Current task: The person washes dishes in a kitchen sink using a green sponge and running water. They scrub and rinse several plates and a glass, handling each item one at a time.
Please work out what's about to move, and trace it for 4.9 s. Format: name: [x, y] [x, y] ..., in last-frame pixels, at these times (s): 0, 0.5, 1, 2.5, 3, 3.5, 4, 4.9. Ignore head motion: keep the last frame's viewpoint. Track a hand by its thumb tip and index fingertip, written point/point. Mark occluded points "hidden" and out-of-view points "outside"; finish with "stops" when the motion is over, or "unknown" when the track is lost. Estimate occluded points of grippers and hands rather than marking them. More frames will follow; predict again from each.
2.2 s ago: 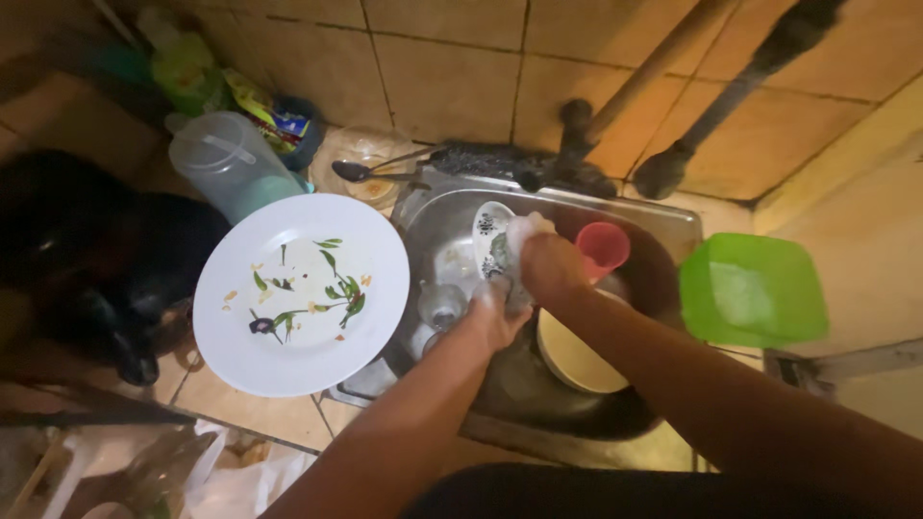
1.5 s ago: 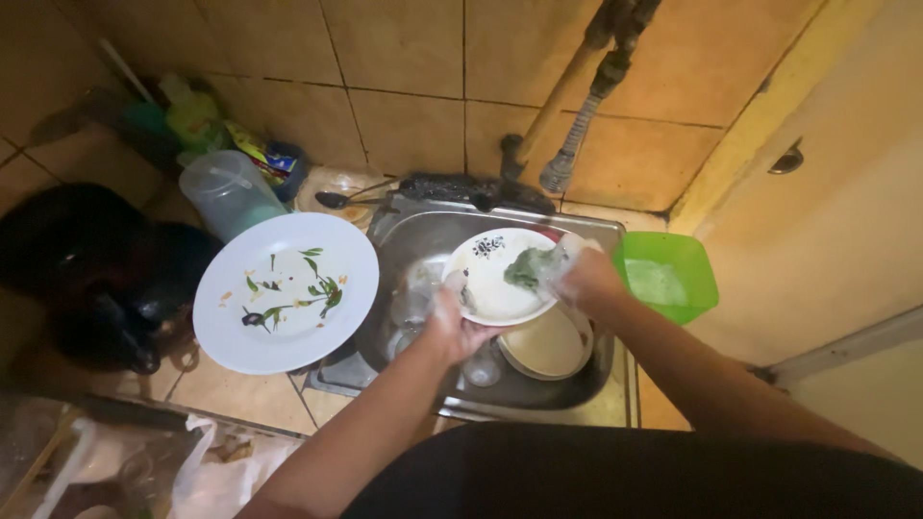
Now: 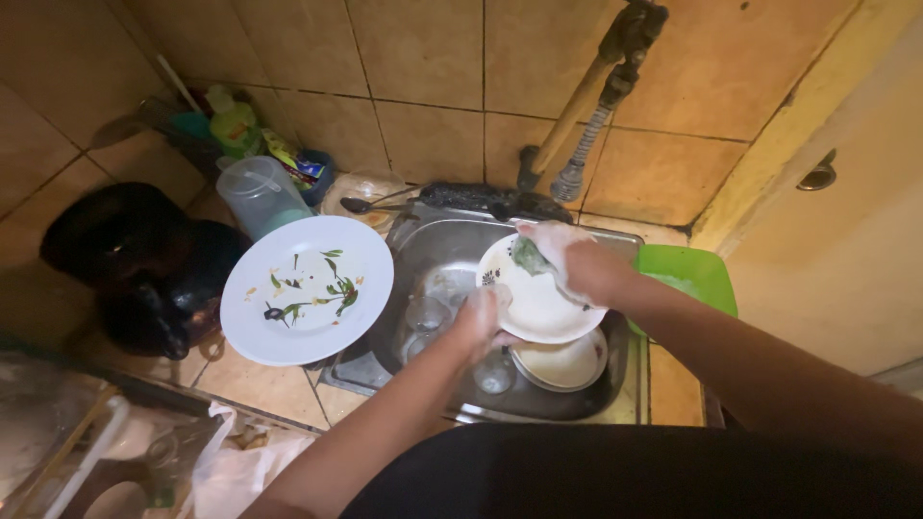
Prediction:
white bowl with black pattern: [539, 288] [560, 321] [539, 316] [522, 326] [525, 278] [518, 255] [523, 310] [527, 244]
green sponge: [531, 255] [515, 272] [545, 281] [514, 282] [547, 277] [532, 290] [519, 267] [534, 278]
left hand: [502, 291]/[517, 290] [521, 299]/[535, 304] [503, 291]/[509, 289] [492, 283]/[501, 277] [488, 270]/[498, 247] [482, 272]/[482, 255] [492, 276]/[494, 277] [495, 256]/[496, 234]
right hand: [554, 260]/[518, 226] [519, 303]/[483, 271] [530, 277]/[539, 259] [541, 279]/[537, 279] [541, 264]/[547, 254] [538, 266]/[537, 264] [539, 264]/[523, 255] [550, 258]/[542, 261]

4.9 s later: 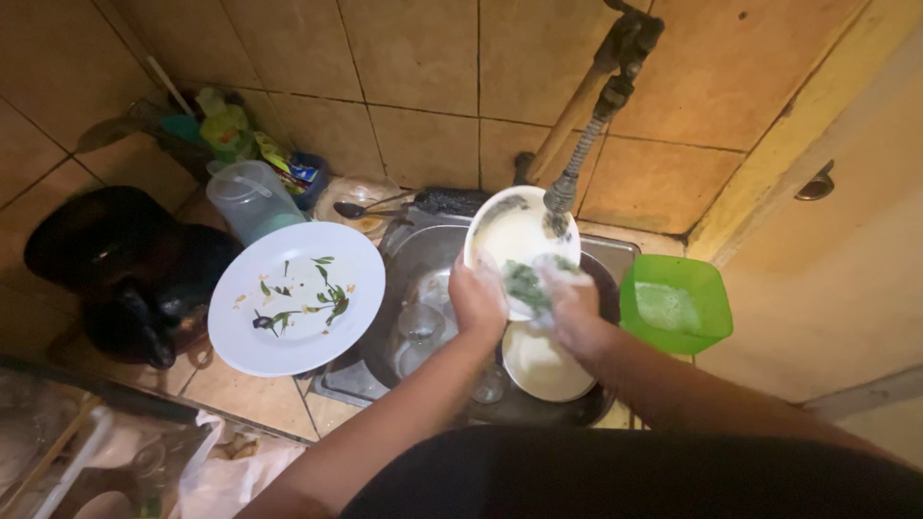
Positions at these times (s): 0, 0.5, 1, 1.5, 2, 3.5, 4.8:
white bowl with black pattern: [522, 251] [519, 290] [524, 316] [522, 281] [500, 248] [501, 276] [485, 277]
green sponge: [529, 284] [547, 296] [521, 280] [538, 263] [513, 297] [481, 305] [481, 303]
left hand: [490, 263]/[491, 240] [475, 275]/[475, 250] [494, 281]/[498, 276] [489, 257]/[489, 256] [447, 266]/[461, 251] [452, 267]/[479, 276] [440, 252]/[475, 260]
right hand: [546, 265]/[537, 267] [540, 281]/[545, 267] [544, 274]/[524, 258] [534, 252]/[544, 234] [518, 283]/[508, 277] [498, 336]/[477, 286] [483, 322]/[462, 284]

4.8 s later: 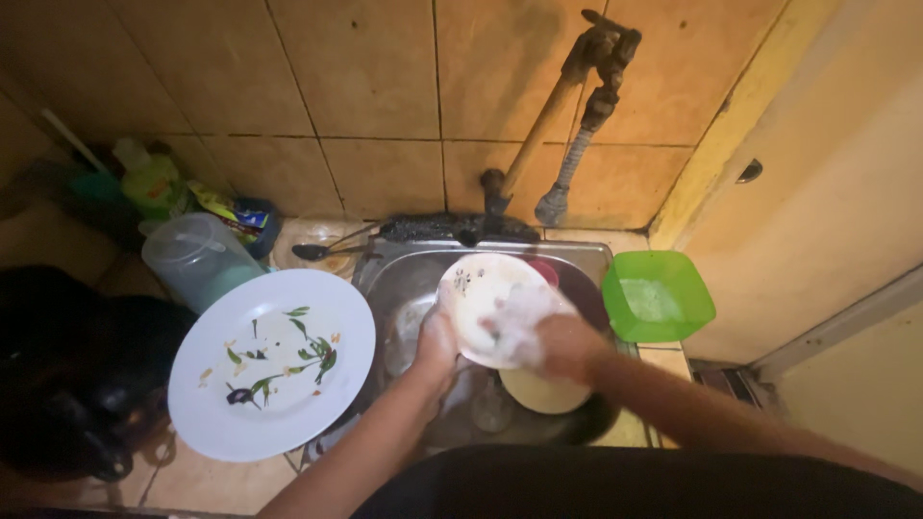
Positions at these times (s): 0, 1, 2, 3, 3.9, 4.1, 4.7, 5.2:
white bowl with black pattern: [493, 306] [486, 276] [507, 302] [496, 306] [522, 296] [533, 293] [515, 310] [518, 306]
green sponge: [502, 334] [535, 285] [502, 341] [568, 271] [562, 297] [565, 309] [551, 267] [481, 306]
left hand: [443, 288]/[478, 289] [450, 277]/[449, 264] [455, 275]/[493, 286] [435, 273]/[468, 270] [490, 260]/[495, 298] [504, 256]/[500, 287] [471, 268]/[485, 299] [458, 272]/[485, 274]
right hand: [508, 355]/[478, 319] [538, 299]/[536, 261] [489, 358]/[473, 323] [574, 244]/[574, 247] [515, 262]/[506, 261] [524, 274]/[517, 274] [549, 251]/[546, 247] [472, 298]/[461, 279]

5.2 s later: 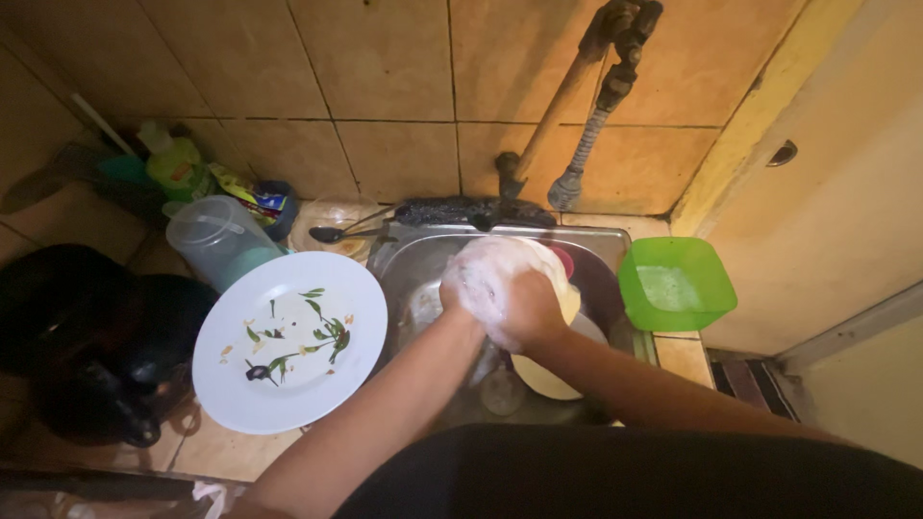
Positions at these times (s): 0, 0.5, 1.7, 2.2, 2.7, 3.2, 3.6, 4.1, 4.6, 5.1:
white bowl with black pattern: [525, 285] [511, 290] [513, 271] [504, 281] [519, 294] [519, 278] [514, 268] [508, 284] [496, 293] [500, 294]
green sponge: [480, 281] [509, 242] [470, 271] [536, 219] [547, 228] [475, 269] [480, 268] [549, 238] [496, 255] [506, 311]
left hand: [466, 250]/[493, 252] [454, 248]/[482, 253] [479, 233]/[493, 241] [462, 235]/[499, 229] [469, 239]/[496, 249] [472, 235]/[505, 239] [472, 225]/[518, 227] [441, 254]/[491, 243] [451, 253]/[501, 272] [463, 280]/[495, 290]
right hand: [471, 273]/[461, 254] [525, 236]/[516, 225] [467, 292]/[457, 263] [548, 233]/[541, 215] [553, 236]/[550, 234] [476, 277]/[475, 249] [493, 296]/[491, 266] [547, 231]/[521, 238] [478, 270]/[475, 261] [525, 321]/[496, 302]

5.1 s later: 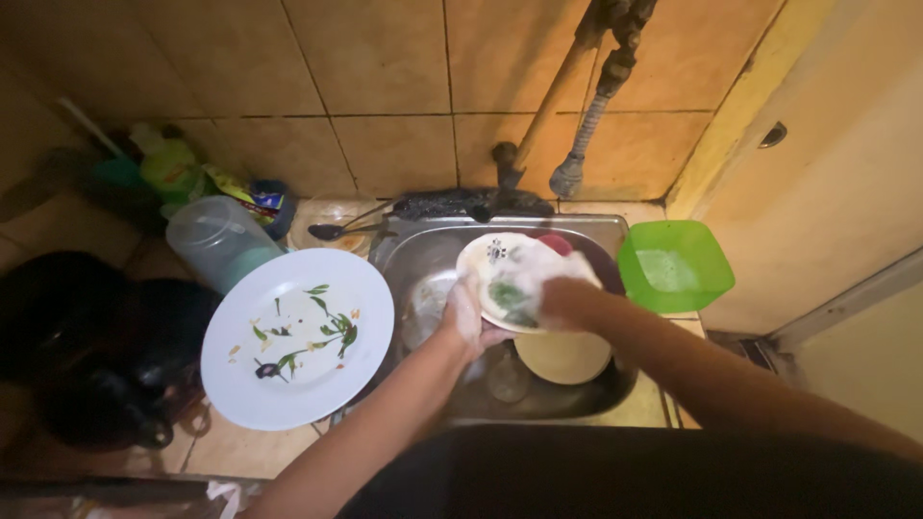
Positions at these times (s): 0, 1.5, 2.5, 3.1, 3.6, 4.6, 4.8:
white bowl with black pattern: [508, 283] [557, 312] [526, 273] [524, 292] [523, 292] [554, 331] [559, 334]
green sponge: [515, 298] [562, 270] [579, 275] [584, 308] [591, 303] [598, 320] [595, 325]
left hand: [471, 270]/[502, 279] [533, 308]/[526, 297] [517, 297]/[498, 269] [511, 308]/[510, 293] [514, 309]/[516, 303] [531, 334]/[542, 337] [546, 325]/[574, 332]
right hand: [534, 308]/[505, 290] [593, 272]/[586, 258] [585, 281]/[577, 280] [590, 311]/[580, 316] [599, 304]/[594, 314] [592, 327]/[601, 324] [590, 333]/[599, 329]

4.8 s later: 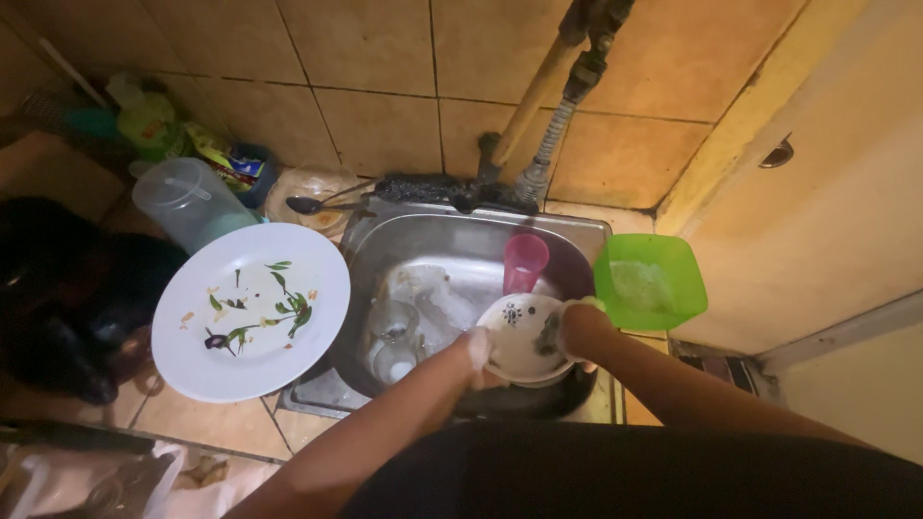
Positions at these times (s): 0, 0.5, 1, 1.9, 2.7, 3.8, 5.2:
green sponge: [549, 334] [542, 348] [503, 303] [419, 243] [415, 239] [530, 267] [538, 232]
metal spoon: [317, 206] [317, 206] [317, 206] [317, 206] [313, 194] [517, 245] [525, 261]
left hand: [503, 328]/[531, 339] [516, 325]/[536, 338] [490, 281]/[503, 288] [352, 201]/[341, 203] [348, 201]/[331, 187] [523, 297]/[517, 287] [538, 291]/[533, 297]
right hand: [542, 342]/[554, 338] [538, 355]/[553, 350] [497, 303]/[496, 307] [425, 243]/[411, 236] [418, 240]/[407, 232] [531, 255]/[521, 251] [531, 240]/[533, 240]

